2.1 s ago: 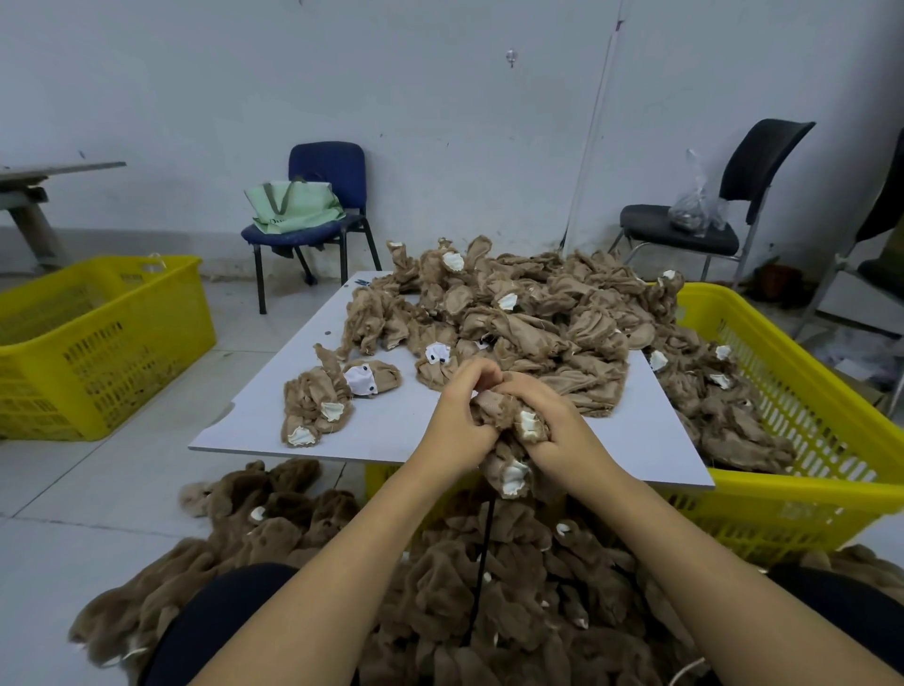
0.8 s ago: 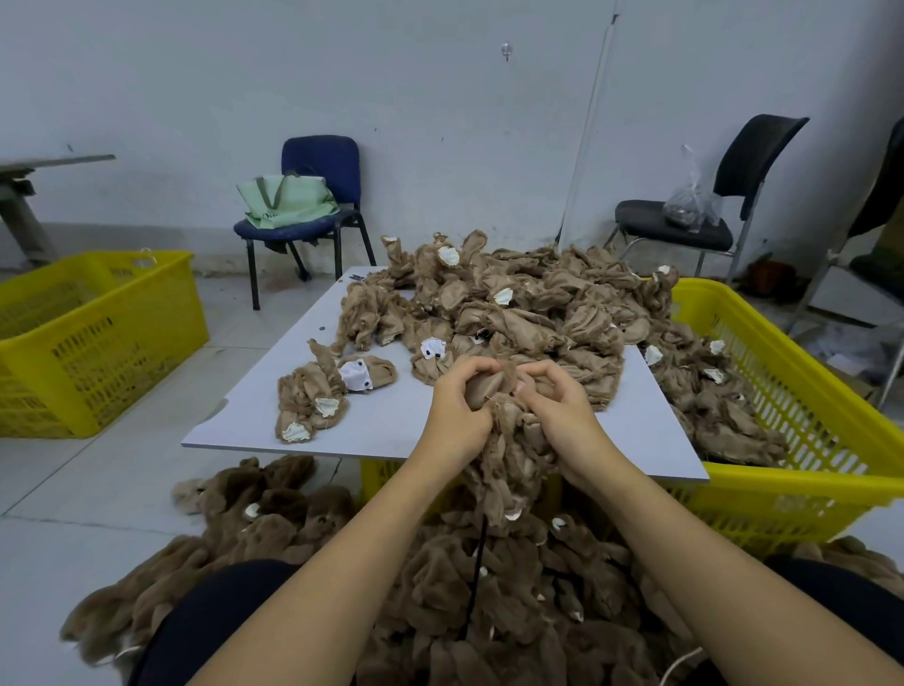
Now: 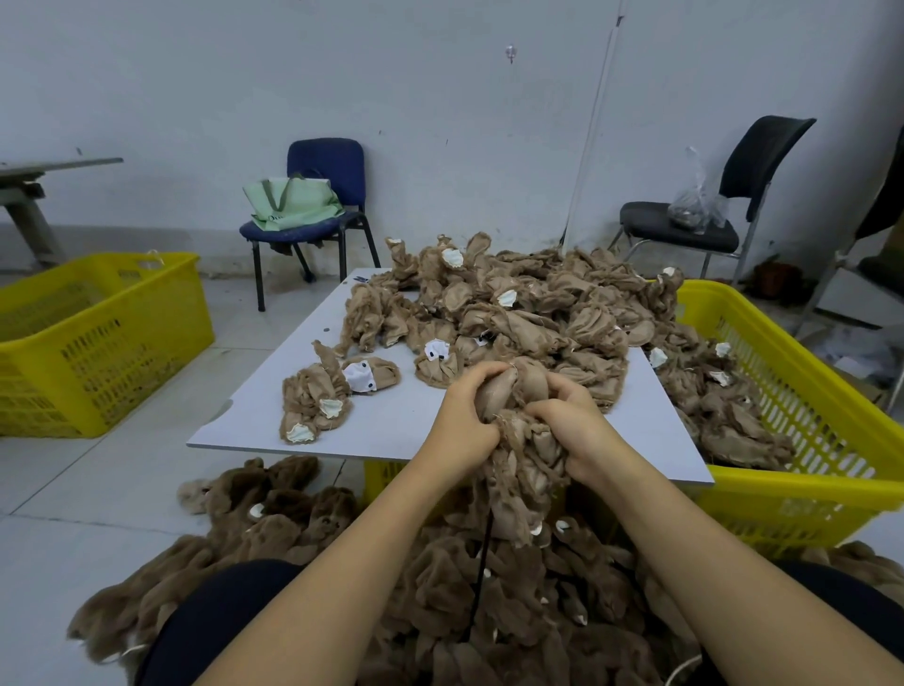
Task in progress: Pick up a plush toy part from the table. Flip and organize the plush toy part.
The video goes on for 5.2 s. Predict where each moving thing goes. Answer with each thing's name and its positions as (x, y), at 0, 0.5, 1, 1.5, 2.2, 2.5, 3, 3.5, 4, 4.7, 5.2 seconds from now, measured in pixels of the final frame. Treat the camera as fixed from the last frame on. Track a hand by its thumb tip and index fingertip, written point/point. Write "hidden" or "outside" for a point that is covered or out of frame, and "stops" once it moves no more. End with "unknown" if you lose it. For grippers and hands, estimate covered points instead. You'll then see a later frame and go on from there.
brown plush toy skin with white patches: (518, 441) (514, 432) (507, 426) (519, 356) (498, 354) (503, 347) (489, 375) (515, 363) (515, 355) (516, 354) (527, 366)
left hand: (504, 418)/(512, 364) (500, 397)/(501, 354) (474, 354)/(480, 344) (490, 359)/(500, 351) (517, 401)/(538, 396) (513, 403)/(532, 408) (512, 409)/(528, 420) (490, 346)/(496, 362) (520, 388)/(515, 366) (532, 367)/(518, 349) (529, 415)/(517, 382)
right hand: (521, 416)/(505, 380) (520, 400)/(503, 372) (504, 338)/(502, 311) (496, 359)/(496, 385) (503, 367)/(506, 370) (516, 358)/(532, 373) (505, 386)/(513, 397) (511, 397)/(522, 411) (514, 355)/(506, 383) (507, 396)/(512, 361) (502, 380)/(503, 371)

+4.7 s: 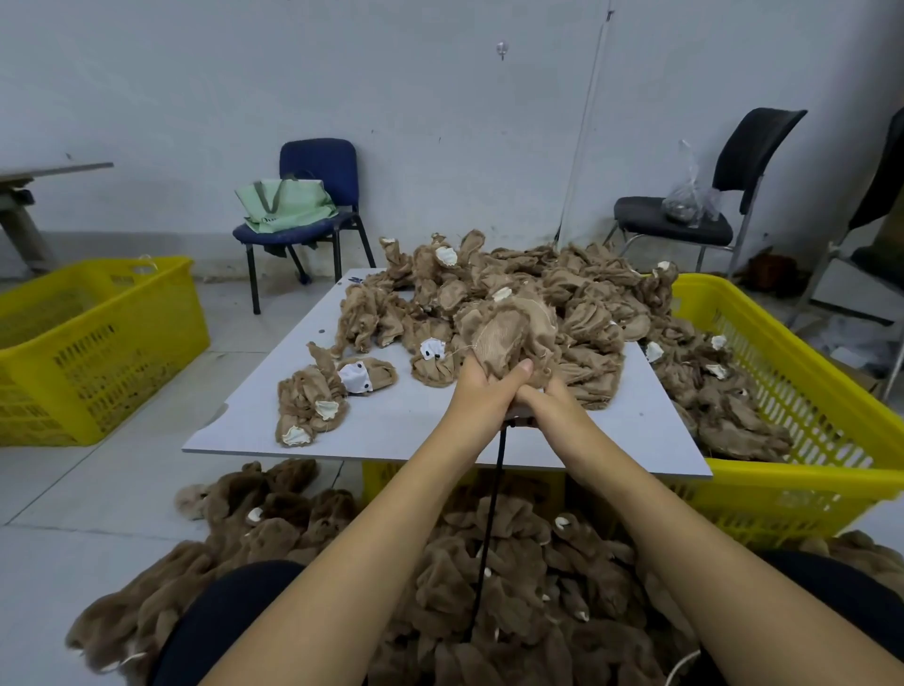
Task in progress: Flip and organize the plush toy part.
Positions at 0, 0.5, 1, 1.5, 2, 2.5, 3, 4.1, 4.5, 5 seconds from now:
brown plush toy skin with white patches: (511, 351) (522, 363) (535, 372) (528, 373) (521, 384) (526, 395) (523, 394) (511, 397) stops
left hand: (527, 364)/(513, 345) (525, 412)/(513, 379) (540, 374)/(525, 349) (529, 395)/(517, 380) (545, 409)/(523, 383) (536, 404)/(519, 385) (531, 398)/(524, 369) (497, 411)/(506, 379) (501, 413)/(498, 385) (505, 417)/(497, 385)
right hand: (503, 393)/(507, 358) (497, 377)/(498, 368) (502, 396)/(500, 375) (533, 354)/(558, 311) (536, 351)/(524, 371) (527, 363)/(534, 362) (540, 375)/(531, 382) (516, 389)/(506, 370) (522, 398)/(515, 390) (515, 402)/(505, 385)

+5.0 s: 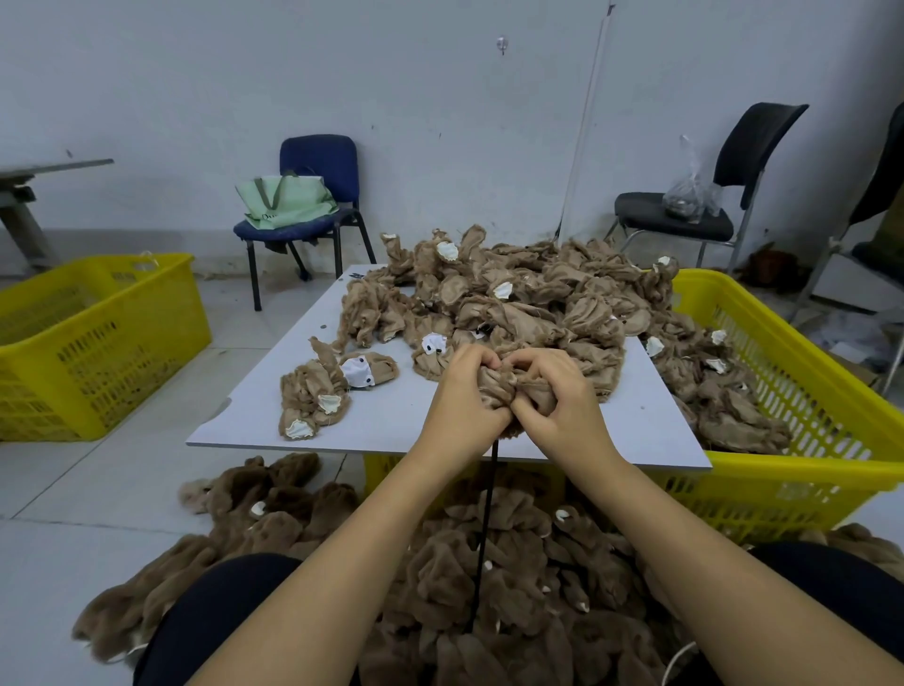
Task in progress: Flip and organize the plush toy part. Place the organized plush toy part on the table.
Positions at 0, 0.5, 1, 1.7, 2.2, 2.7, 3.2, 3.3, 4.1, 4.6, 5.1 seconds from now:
left hand: (507, 408)/(499, 377) (499, 395)/(496, 374) (497, 401)/(506, 383) (506, 396)/(496, 375) (487, 382)/(492, 374) (485, 391)/(485, 386) (504, 387)/(487, 355) (503, 388)/(487, 359) (510, 393)/(502, 368) (487, 395)/(498, 349) (488, 388)/(481, 380)
right hand: (517, 394)/(507, 377) (515, 394)/(496, 374) (516, 398)/(504, 382) (511, 388)/(512, 383) (530, 401)/(525, 389) (519, 396)/(512, 382) (504, 374)/(506, 352) (503, 375)/(495, 350) (513, 377)/(516, 375) (517, 399)/(526, 395) (501, 368)/(509, 349)

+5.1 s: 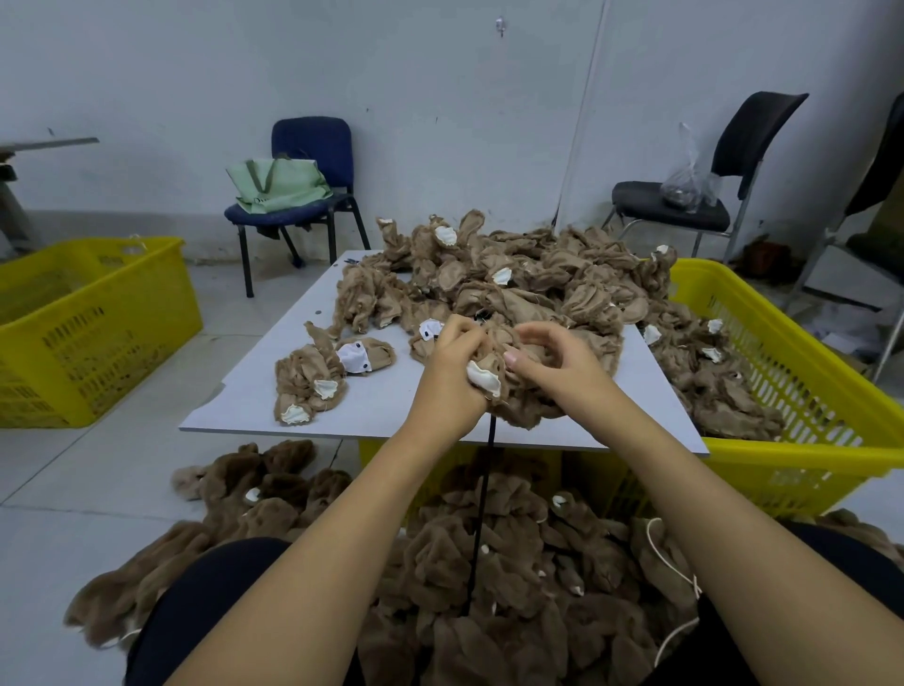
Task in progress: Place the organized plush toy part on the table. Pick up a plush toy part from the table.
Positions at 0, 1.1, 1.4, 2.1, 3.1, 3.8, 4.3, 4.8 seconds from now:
brown plush toy skin with white patches: (508, 376) (511, 380) (504, 384) (515, 377) (522, 382) (517, 387) (517, 405) (520, 401)
left hand: (489, 372)/(482, 363) (507, 359)/(497, 327) (491, 367)/(497, 343) (510, 363)/(492, 355) (510, 351)/(523, 337) (499, 361)/(516, 335) (510, 379)/(510, 364) (509, 369)/(498, 372)
right hand: (504, 351)/(511, 333) (509, 348)/(518, 358) (499, 361)/(516, 359) (511, 351)/(511, 336) (517, 360)/(523, 346) (520, 363)/(506, 344) (520, 374)/(506, 370) (508, 357)/(510, 365)

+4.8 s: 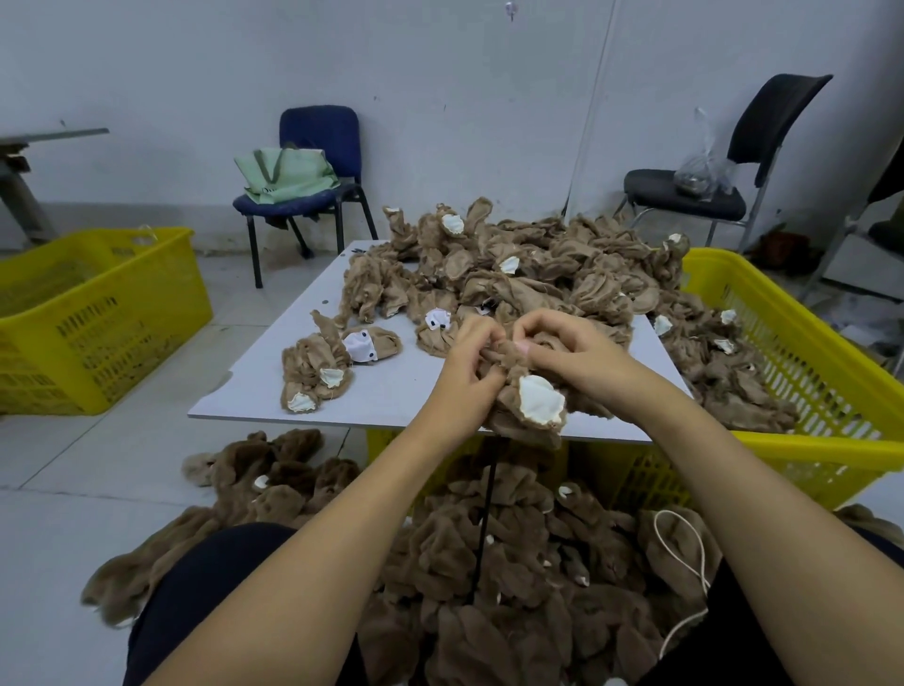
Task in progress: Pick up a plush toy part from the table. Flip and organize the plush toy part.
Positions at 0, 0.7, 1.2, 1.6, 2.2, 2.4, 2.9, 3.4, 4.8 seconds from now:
brown plush toy skin with white patches: (525, 389) (528, 402) (532, 409) (526, 424) (540, 405) (532, 407) (511, 430) (509, 435) (523, 435)
left hand: (514, 357)/(504, 360) (515, 354)/(510, 362) (537, 352)/(539, 335) (526, 374)/(532, 355) (536, 367)/(541, 332) (533, 352)/(536, 337) (515, 368)/(532, 365) (523, 382)/(523, 347) (496, 369)/(511, 403)
right hand: (513, 345)/(516, 353) (520, 354)/(523, 359) (515, 308)/(517, 330) (484, 350)/(485, 353) (518, 312)/(496, 318) (509, 315)/(490, 338) (487, 339)/(475, 338) (495, 344)/(476, 347) (526, 385)/(519, 402)

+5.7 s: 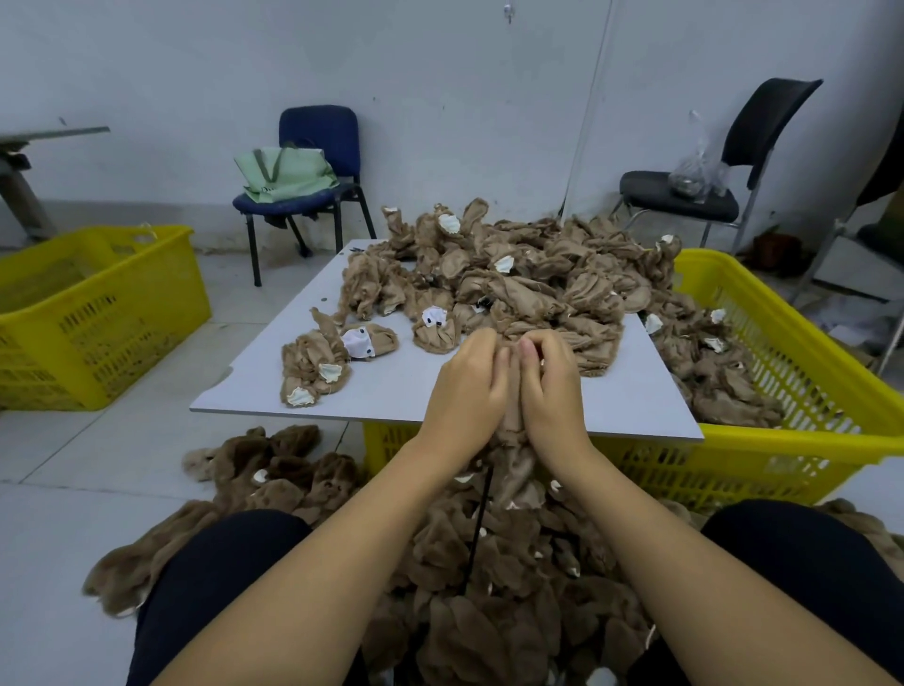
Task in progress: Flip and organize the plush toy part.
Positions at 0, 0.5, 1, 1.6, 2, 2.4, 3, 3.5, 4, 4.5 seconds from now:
brown plush toy skin with white patches: (511, 431) (503, 433) (483, 416) (499, 407) (506, 397) (505, 394) (498, 411) (495, 421) (536, 427) (522, 431)
left hand: (503, 343)/(499, 364) (476, 344)/(475, 347) (473, 327)/(473, 337) (494, 368)/(480, 369) (489, 396)/(491, 385) (503, 378)/(482, 395) (491, 342)/(495, 352) (487, 350)/(471, 372) (510, 373)/(509, 376) (499, 363)/(496, 374)
right hand: (525, 340)/(517, 354) (495, 352)/(503, 364) (497, 375)/(499, 356) (503, 366)/(521, 388) (507, 372)/(506, 376) (513, 374)/(517, 380) (505, 358)/(492, 359) (506, 353)/(489, 344) (522, 367)/(506, 364) (514, 344)/(500, 373)

